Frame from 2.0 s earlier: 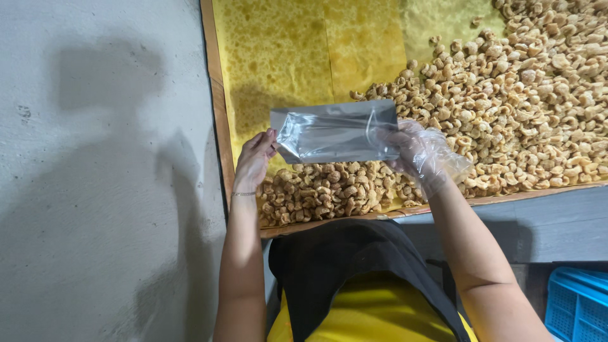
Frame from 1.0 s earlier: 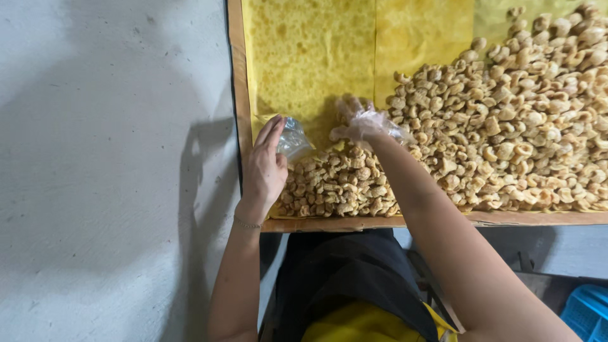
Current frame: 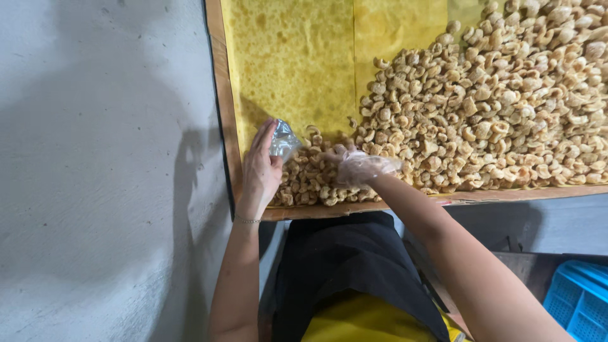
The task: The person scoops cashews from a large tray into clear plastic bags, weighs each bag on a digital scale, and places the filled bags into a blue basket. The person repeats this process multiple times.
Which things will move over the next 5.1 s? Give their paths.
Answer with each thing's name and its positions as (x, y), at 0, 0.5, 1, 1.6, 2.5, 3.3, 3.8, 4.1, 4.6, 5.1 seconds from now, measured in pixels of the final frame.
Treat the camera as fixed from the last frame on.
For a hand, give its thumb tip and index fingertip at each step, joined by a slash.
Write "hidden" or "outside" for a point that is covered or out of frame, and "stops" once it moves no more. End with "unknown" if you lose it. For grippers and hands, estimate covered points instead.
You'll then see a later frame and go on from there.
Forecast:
clear plastic zip bag: (283, 141) (347, 134) (349, 132) (351, 132) (274, 164) (257, 165) (271, 162) (314, 149) (345, 138) (308, 160)
handful of cashews: (334, 160) (376, 113) (396, 112) (392, 135) hidden hidden hidden hidden hidden hidden
left hand: (276, 153)/(273, 117) (352, 146)/(341, 115) (357, 147)/(336, 111) (358, 145)/(345, 118) (271, 164)/(268, 130) (244, 181)/(242, 150) (265, 180)/(257, 144) (314, 161)/(304, 129) (348, 153)/(332, 120) (298, 165)/(295, 133)
right hand: (342, 180)/(320, 155) (388, 113)/(377, 100) (379, 123)/(386, 86) (361, 150)/(397, 99) (327, 170)/(327, 153) (318, 177)/(305, 150) (321, 161)/(316, 143) (373, 119)/(366, 106) (369, 117)/(361, 99) (381, 99)/(380, 93)

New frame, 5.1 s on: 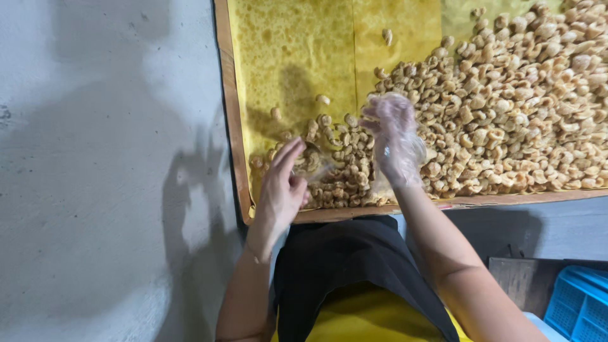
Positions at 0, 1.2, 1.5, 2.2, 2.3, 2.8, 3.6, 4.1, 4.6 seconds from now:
clear plastic zip bag: (312, 163) (263, 153) (287, 160) (353, 146) (355, 146) (343, 157) (295, 170) (286, 178) (328, 143)
left hand: (302, 169)/(300, 138) (253, 169)/(252, 140) (275, 182)/(271, 144) (355, 161)/(345, 120) (356, 163)/(347, 127) (342, 161)/(339, 134) (283, 178)/(288, 148) (270, 193)/(273, 163) (319, 160)/(322, 127)
right hand: (381, 106)/(380, 100) (315, 175)/(306, 158) (347, 146)/(348, 132) (381, 125)/(373, 122) (392, 117)/(378, 116) (414, 99)/(385, 109) (371, 143)/(368, 140) (345, 152)/(341, 146) (364, 130)/(367, 114)

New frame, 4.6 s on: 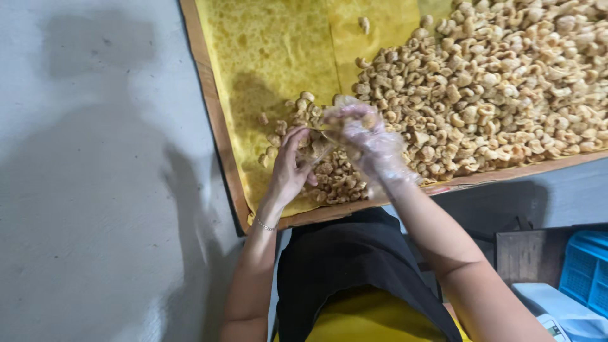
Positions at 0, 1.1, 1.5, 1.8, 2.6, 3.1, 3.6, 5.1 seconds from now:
clear plastic zip bag: (314, 147) (339, 140) (354, 145) (453, 208) outside outside outside outside
left hand: (308, 165)/(306, 133) (322, 145)/(332, 117) (333, 146)/(356, 125) (439, 200)/(469, 196) outside outside outside outside
right hand: (344, 132)/(345, 115) (425, 136)/(426, 121) (441, 187)/(444, 175) (510, 264)/(517, 258) outside outside outside outside

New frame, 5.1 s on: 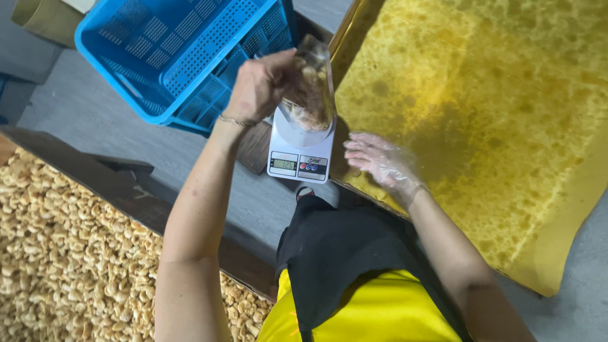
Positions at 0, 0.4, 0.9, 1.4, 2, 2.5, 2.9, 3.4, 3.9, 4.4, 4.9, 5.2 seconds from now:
clear plastic zip bag: (309, 90) (341, 59) (344, 95) (324, 104) (314, 112) (303, 105) (303, 112) (323, 140) (324, 203) (317, 202) (331, 195) (339, 192)
left hand: (297, 81)/(299, 69) (317, 27)/(300, 36) (331, 70)/(339, 55) (291, 104)/(282, 96) (289, 114)/(295, 97) (214, 288)/(190, 285) (223, 228)/(176, 212) (305, 105)/(297, 101) (312, 153)/(300, 150) (319, 137)/(316, 125) (286, 158)/(270, 153) (293, 146)/(305, 121)
right hand: (368, 140)/(354, 137) (366, 113)/(354, 105) (368, 125)/(359, 111) (356, 131)/(348, 125) (348, 134)/(342, 132) (343, 123)/(335, 117) (343, 129)/(334, 125) (364, 143)/(351, 135) (320, 150)/(313, 142) (321, 136)/(311, 128) (351, 143)/(343, 142) (345, 141)/(340, 141)

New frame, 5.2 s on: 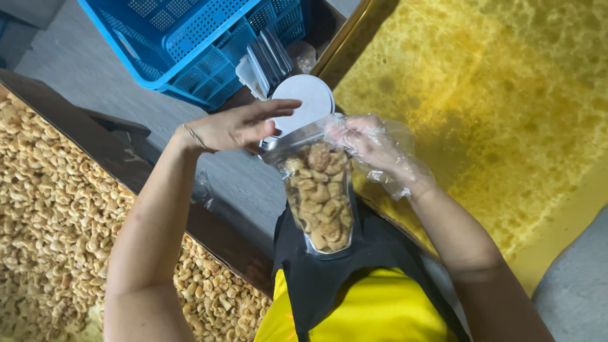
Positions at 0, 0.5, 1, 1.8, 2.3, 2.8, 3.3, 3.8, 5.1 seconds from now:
clear plastic zip bag: (318, 188) (196, 78) outside (281, 22) (260, 5) (260, 5) (260, 5) hidden hidden
left hand: (276, 135)/(295, 110) (189, 69)/(203, 55) (190, 3)/outside (299, 17)/(296, 18) (276, 16)/(276, 2) (251, 36)/(250, 25) (299, 100)/(308, 93) (225, 48)/(272, 65) (248, 130)/(236, 116)
right hand: (336, 135)/(332, 134) (234, 40)/(231, 35) outside outside outside (267, 55)/(264, 35) (265, 88)/(270, 65) (315, 64)/(320, 58) (308, 88)/(304, 73)

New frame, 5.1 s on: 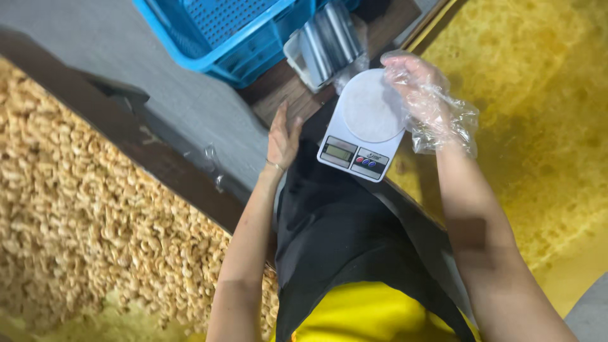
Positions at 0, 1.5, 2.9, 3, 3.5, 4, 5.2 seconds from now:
clear plastic zip bag: hidden hidden (295, 56) (291, 60) (285, 64) (241, 208) outside
left hand: (300, 119)/(284, 101) (276, 140)/(259, 136) (292, 55)/(291, 51) (288, 71)/(289, 67) (282, 92)/(279, 84) (266, 217)/(264, 219) outside
right hand: (389, 82)/(387, 63) (380, 94)/(378, 71) (385, 73)/(385, 61) (370, 68)/(369, 53) (379, 85)/(374, 68) (266, 212)/(266, 213) outside

